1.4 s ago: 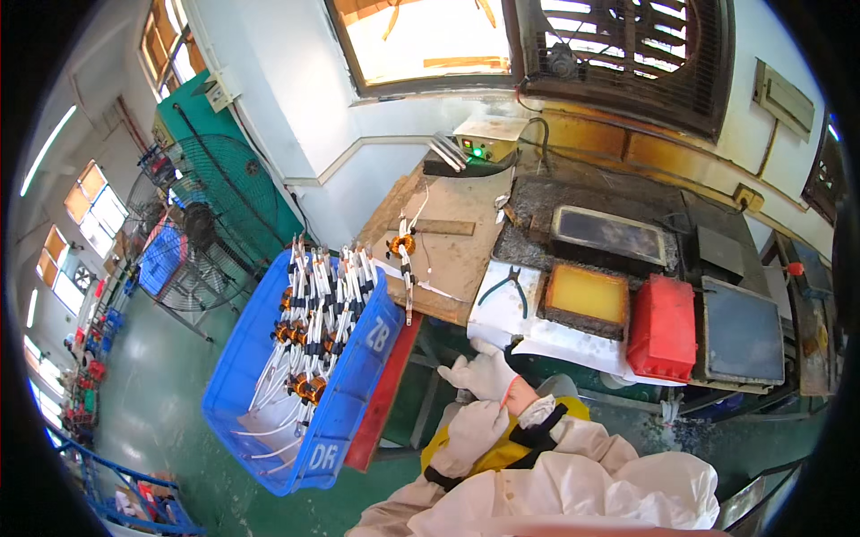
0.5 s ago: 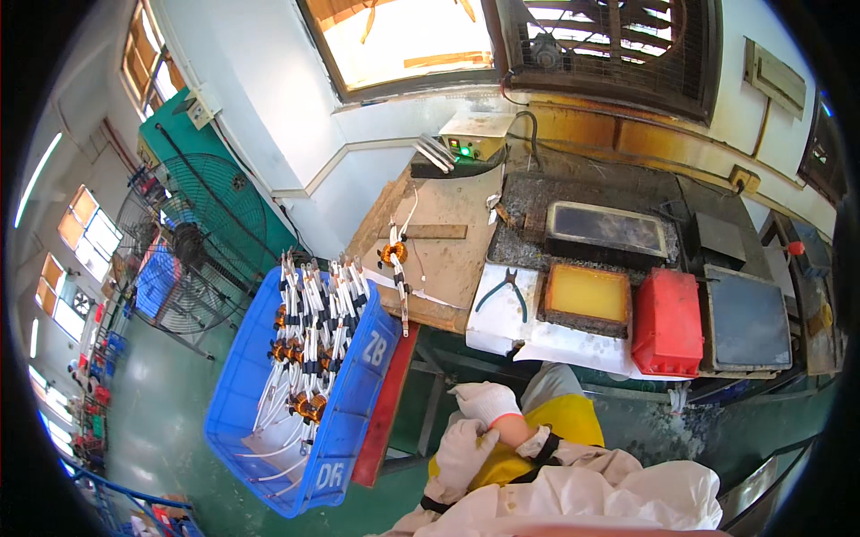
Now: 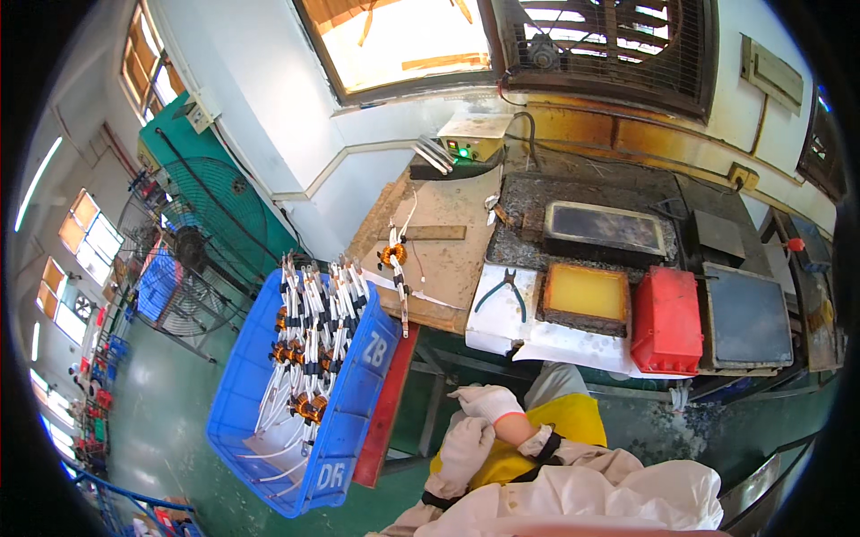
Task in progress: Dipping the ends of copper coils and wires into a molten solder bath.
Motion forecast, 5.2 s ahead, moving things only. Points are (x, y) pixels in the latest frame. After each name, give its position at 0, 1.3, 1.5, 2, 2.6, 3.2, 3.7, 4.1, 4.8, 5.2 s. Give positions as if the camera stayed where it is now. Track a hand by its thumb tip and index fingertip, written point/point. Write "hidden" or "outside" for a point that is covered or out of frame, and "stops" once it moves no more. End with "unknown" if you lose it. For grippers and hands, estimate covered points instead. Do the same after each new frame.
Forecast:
left hand: (492, 428)/(483, 426) (519, 442)/(514, 435) (506, 425)/(499, 418) (526, 447)/(521, 442) (514, 412)/(508, 404) (446, 421)/(446, 415) (361, 381)/(350, 372) (368, 362)/(357, 361) stops
right hand: (463, 398)/(456, 396) (457, 400)/(443, 378) (479, 356)/(461, 331) (527, 321)/(490, 308) (457, 366)/(461, 358) (548, 370)/(545, 361) (642, 352)/(639, 343) (630, 393)/(629, 383) (615, 376)/(615, 365) (628, 380)/(628, 367)

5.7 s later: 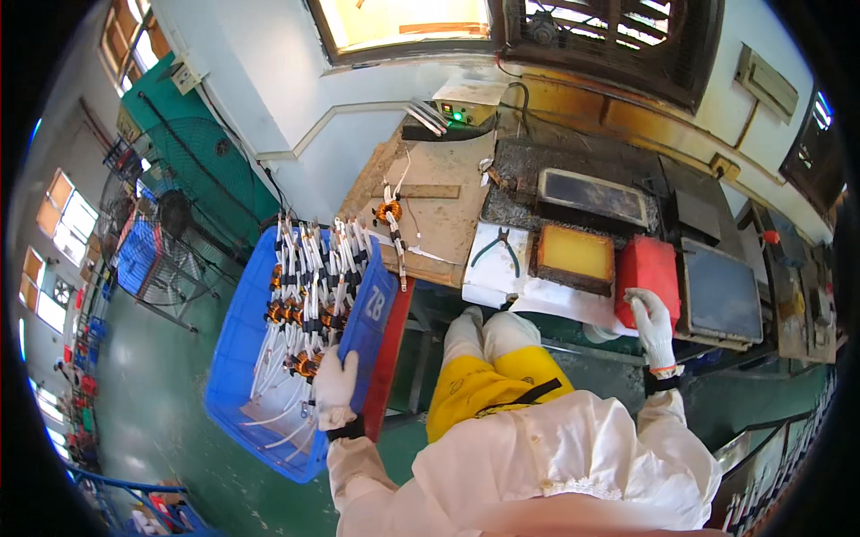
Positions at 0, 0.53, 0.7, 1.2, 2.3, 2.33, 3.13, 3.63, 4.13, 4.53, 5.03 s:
copper toroidal coil with white wire leads: (301, 364) (301, 364) (301, 364) (301, 364) (301, 364) (301, 364) (307, 369) (306, 377) (298, 373) (265, 327) (509, 303)
left hand: (352, 355)/(338, 349) (338, 379)/(325, 386) (335, 378)/(323, 388) (346, 384)/(335, 389) (318, 378)/(310, 385) (319, 377)/(310, 386) (298, 372)/(304, 375) (308, 376)/(298, 363) (300, 364)/(296, 366) (265, 319)/(258, 323) (522, 307)/(522, 296)
right hand: (635, 302)/(629, 293) (643, 283)/(634, 279) (644, 282)/(636, 277) (643, 284)/(636, 278) (645, 286)/(638, 279) (645, 285)/(638, 279) (651, 283)/(644, 277) (647, 285)/(640, 278) (643, 285)/(635, 279) (625, 278)/(616, 270) (530, 333)/(513, 318)

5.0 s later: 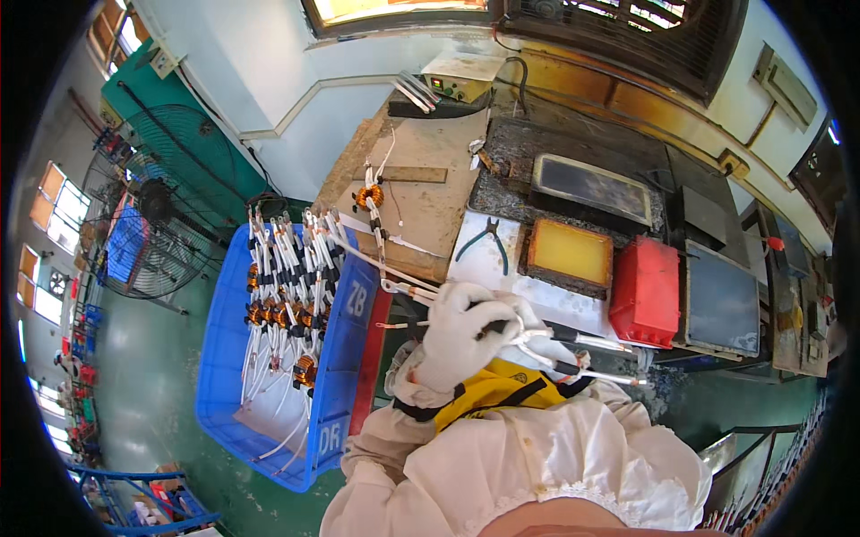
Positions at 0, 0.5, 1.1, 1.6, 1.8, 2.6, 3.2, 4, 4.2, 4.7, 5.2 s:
copper toroidal coil with white wire leads: (492, 322) (539, 305) (541, 307) (544, 315) (550, 314) (574, 331) (591, 337) (638, 301) (632, 301) (622, 297) (621, 297)
left hand: (506, 323)/(507, 313) (429, 303)/(419, 289) (480, 305)/(486, 293) (460, 294)/(475, 301) (467, 303)/(477, 301) (409, 290)/(432, 291) (447, 263)/(459, 271) (547, 285)/(554, 301) (541, 279)/(546, 295) (534, 278)/(539, 293) (533, 278)/(539, 293)
right hand: (516, 343)/(499, 324) (527, 330)/(527, 310) (534, 335)/(539, 317) (536, 337)/(539, 319) (545, 343)/(547, 326) (574, 355)/(571, 347) (597, 362)/(586, 347) (618, 315)/(630, 305) (612, 312)/(621, 305) (608, 306)/(610, 306) (603, 310)/(611, 303)

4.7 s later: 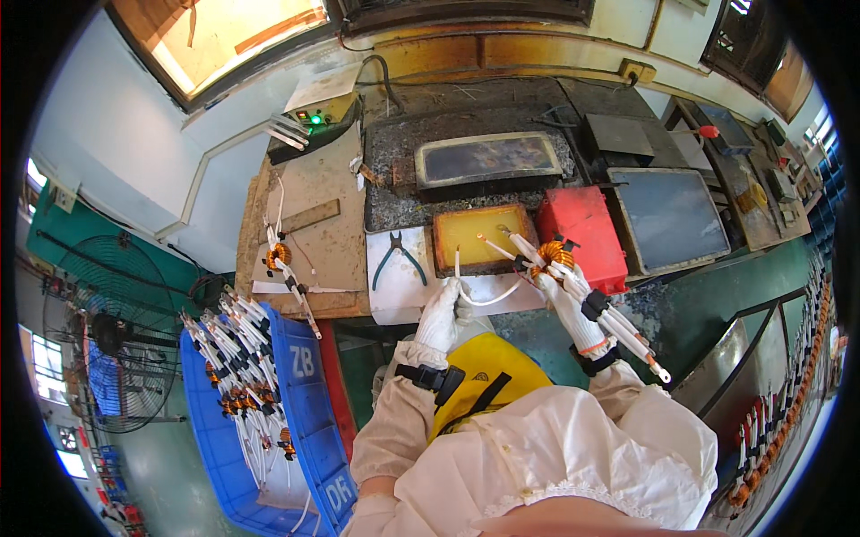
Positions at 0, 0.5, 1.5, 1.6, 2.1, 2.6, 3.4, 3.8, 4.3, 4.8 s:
copper toroidal coil with white wire leads: (554, 260) (553, 260) (567, 186) (562, 185) (554, 172) (558, 173) (565, 172) (563, 174) stops
left hand: (452, 279)/(463, 290) (451, 279)/(463, 291) (488, 197)/(493, 201) (486, 193)/(492, 195) (483, 186)/(488, 190) (488, 190)/(494, 193) stops
right hand: (542, 274)/(544, 273) (540, 278)/(547, 267) (577, 174)/(562, 182) (577, 171)/(559, 179) (568, 157)/(554, 165) (572, 160)/(560, 164) (576, 167)/(562, 172) (573, 166)/(563, 173) (570, 161)/(555, 171) (570, 160)/(556, 168)

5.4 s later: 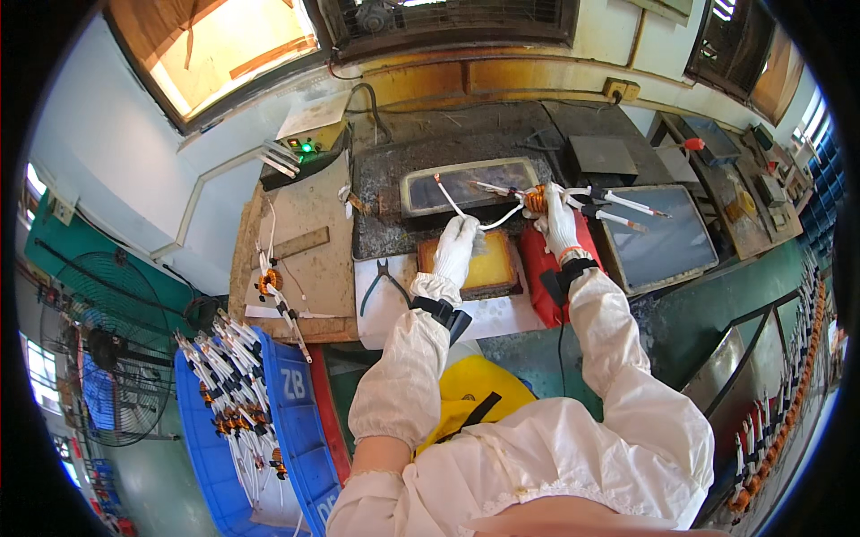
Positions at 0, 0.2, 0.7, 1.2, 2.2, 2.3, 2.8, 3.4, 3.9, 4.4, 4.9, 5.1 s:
left hand: (473, 219)/(477, 223) (475, 219)/(479, 223) (470, 219)/(477, 224) (470, 219)/(476, 224) (476, 220)/(480, 223) (477, 219)/(481, 223) (476, 221)/(481, 224) (461, 216)/(468, 220) (457, 217)/(462, 219) stops
right hand: (550, 184)/(538, 192) (552, 184)/(538, 192) (553, 181)/(537, 192) (551, 181)/(532, 193) (546, 182)/(535, 192) (546, 182)/(535, 191) (547, 181)/(536, 191) (543, 182)/(532, 191) (533, 189)/(531, 196) stops

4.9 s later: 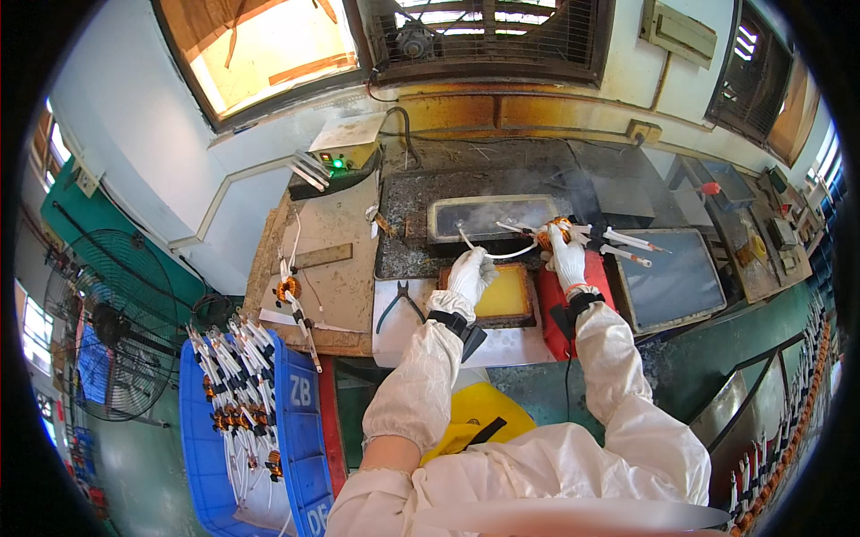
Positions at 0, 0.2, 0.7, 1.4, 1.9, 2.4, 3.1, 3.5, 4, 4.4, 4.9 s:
copper toroidal coil with white wire leads: (554, 234) (554, 234) (553, 234) (562, 231) (576, 234) (591, 240) (626, 281) (609, 294) (595, 289) (582, 287) (570, 287)
left hand: (479, 248)/(482, 252) (477, 247)/(481, 252) (477, 249)/(480, 251) (483, 248)/(489, 253) (495, 253)/(500, 256) (506, 255)/(512, 259) (566, 295)/(580, 309) (584, 293)/(619, 308) (584, 290)/(586, 292) (594, 312)/(584, 291) (580, 316)/(572, 297)
right hand: (553, 225)/(556, 228) (552, 225)/(549, 236) (550, 226)/(551, 235) (559, 224)/(560, 231) (572, 226)/(575, 232) (589, 233)/(586, 240) (647, 281)/(630, 277) (633, 310)/(623, 303) (615, 311)/(602, 320) (581, 335)/(584, 331) (568, 341)/(572, 333)

